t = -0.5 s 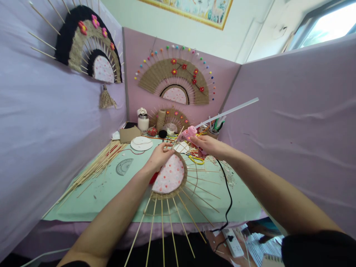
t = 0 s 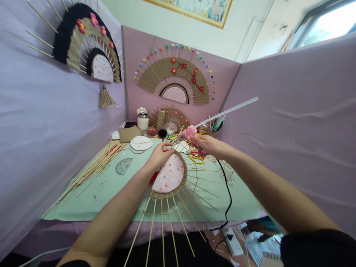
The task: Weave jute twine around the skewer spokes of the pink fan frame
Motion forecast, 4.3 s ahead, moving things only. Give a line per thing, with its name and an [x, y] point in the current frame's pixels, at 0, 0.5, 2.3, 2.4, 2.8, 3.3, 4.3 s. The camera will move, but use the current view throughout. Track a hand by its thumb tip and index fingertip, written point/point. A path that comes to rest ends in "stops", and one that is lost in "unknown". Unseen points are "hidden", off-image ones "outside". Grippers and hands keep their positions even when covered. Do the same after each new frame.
pink fan frame with skewer spokes: [171, 174] [171, 175] [159, 178] [159, 178] [160, 180] [161, 183] [157, 181]
pink hot glue gun: [190, 133] [190, 133] hidden hidden [206, 175] stops
left hand: [177, 150]/[174, 145] [177, 150]/[174, 145] [169, 151]/[169, 148] [169, 151]/[169, 147] [172, 153]/[173, 150] [175, 157]/[175, 154] [169, 155]/[173, 149]
right hand: [187, 135]/[192, 147] [187, 135]/[193, 147] [171, 153]/[169, 152] [173, 150]/[172, 149] [174, 135]/[175, 134] [183, 126]/[178, 123] [189, 130]/[186, 133]

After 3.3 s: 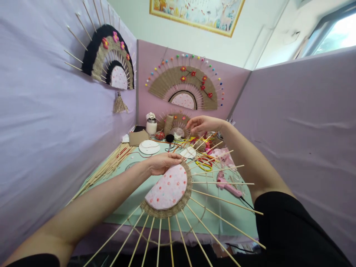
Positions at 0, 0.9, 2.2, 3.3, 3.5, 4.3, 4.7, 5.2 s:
pink fan frame with skewer spokes: [170, 188] [166, 187] [165, 186] [165, 187] [164, 185] [160, 185] stops
jute twine strand: [206, 178] [202, 179] [200, 172] [200, 173] [198, 173] [190, 175] stops
left hand: [184, 163]/[184, 160] [179, 161]/[182, 155] [178, 162]/[183, 145] [178, 160]/[183, 152] [178, 152]/[181, 152] [176, 152]/[173, 155] [172, 143]/[173, 154] [176, 152]/[173, 155]
right hand: [192, 132]/[187, 129] [198, 136]/[195, 139] [195, 156]/[191, 153] [196, 164]/[190, 159] [193, 162]/[189, 159] [185, 162]/[182, 162] stops

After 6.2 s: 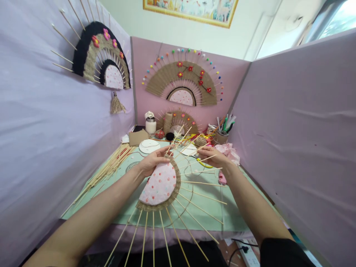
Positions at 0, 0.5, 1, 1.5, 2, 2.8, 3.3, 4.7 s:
pink fan frame with skewer spokes: [161, 184] [160, 185] [157, 185] [153, 186] [151, 181] [146, 184] [146, 183] [141, 175]
jute twine strand: [189, 165] [191, 161] [186, 163] [182, 169] [180, 168] [177, 168] [175, 165] [170, 166]
left hand: [171, 162]/[174, 145] [170, 161]/[174, 145] [165, 161]/[169, 144] [160, 160]/[167, 150] [157, 160]/[163, 148] [151, 163]/[158, 144] [150, 162]/[156, 143] [141, 154]/[145, 137]
right hand: [198, 151]/[199, 152] [202, 129]/[202, 131] [200, 151]/[199, 153] [190, 173]/[188, 176] [192, 170]/[190, 170] [202, 152]/[201, 151] [203, 141]/[202, 138] [189, 166]/[187, 164]

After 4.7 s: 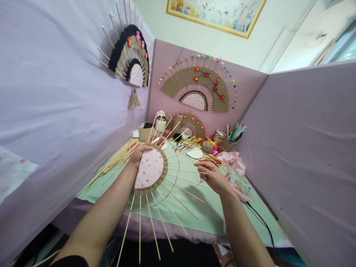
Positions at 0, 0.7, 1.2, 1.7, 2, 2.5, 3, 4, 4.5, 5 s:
pink fan frame with skewer spokes: [151, 169] [151, 169] [151, 164] [163, 169] [170, 173] [174, 174] [172, 167] [168, 166] [168, 164] [170, 162]
jute twine strand: [179, 165] [179, 163] [178, 162] [188, 168] [194, 172] [201, 174] [199, 171] [194, 169] [195, 170] [199, 173]
left hand: [153, 149]/[158, 133] [154, 149]/[159, 135] [152, 146]/[157, 140] [161, 152]/[163, 146] [166, 156]/[168, 152] [167, 162]/[171, 159] [168, 159]/[171, 157] [167, 156]/[168, 156] [166, 154]/[168, 153] [166, 152]/[169, 149]
right hand: [198, 167]/[195, 165] [208, 154]/[205, 156] [202, 152]/[189, 162] [206, 160]/[195, 166] [207, 166]/[203, 167] [214, 162]/[212, 165] [227, 161]/[214, 164] [239, 156]/[231, 160] [238, 161]/[224, 161] [238, 165]/[212, 172]

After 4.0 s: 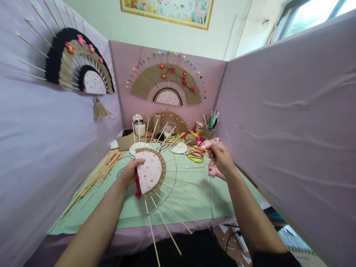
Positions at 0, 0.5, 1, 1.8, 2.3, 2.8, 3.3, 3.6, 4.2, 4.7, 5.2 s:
pink fan frame with skewer spokes: [150, 171] [150, 169] [151, 166] [151, 167] [150, 168] [148, 164] [147, 160] stops
left hand: [147, 160]/[148, 160] [145, 159]/[147, 157] [144, 157]/[148, 153] [145, 158]/[148, 156] [145, 159]/[147, 157] [140, 156]/[145, 152] [139, 155]/[143, 150] [139, 155]/[143, 149] [137, 154]/[141, 147] stops
right hand: [212, 144]/[207, 149] [211, 148]/[201, 151] [211, 152]/[191, 165] [213, 161]/[206, 166] [222, 159]/[214, 165] [220, 160]/[203, 164] [206, 164]/[188, 171] [207, 163]/[188, 170] [199, 167]/[193, 170] unknown

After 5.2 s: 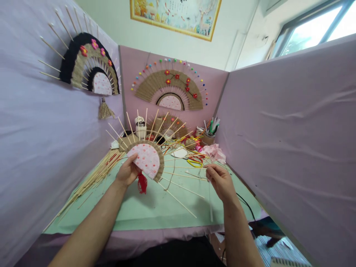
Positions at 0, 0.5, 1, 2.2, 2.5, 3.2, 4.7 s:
pink fan frame with skewer spokes: [147, 160] [143, 154] [143, 153] [146, 155] [146, 155] [146, 156] [143, 152]
left hand: [139, 155]/[142, 148] [134, 152]/[136, 145] [134, 152]/[136, 145] [145, 159]/[147, 156] [145, 159]/[146, 156] [145, 159]/[142, 161] [142, 155]/[142, 153]

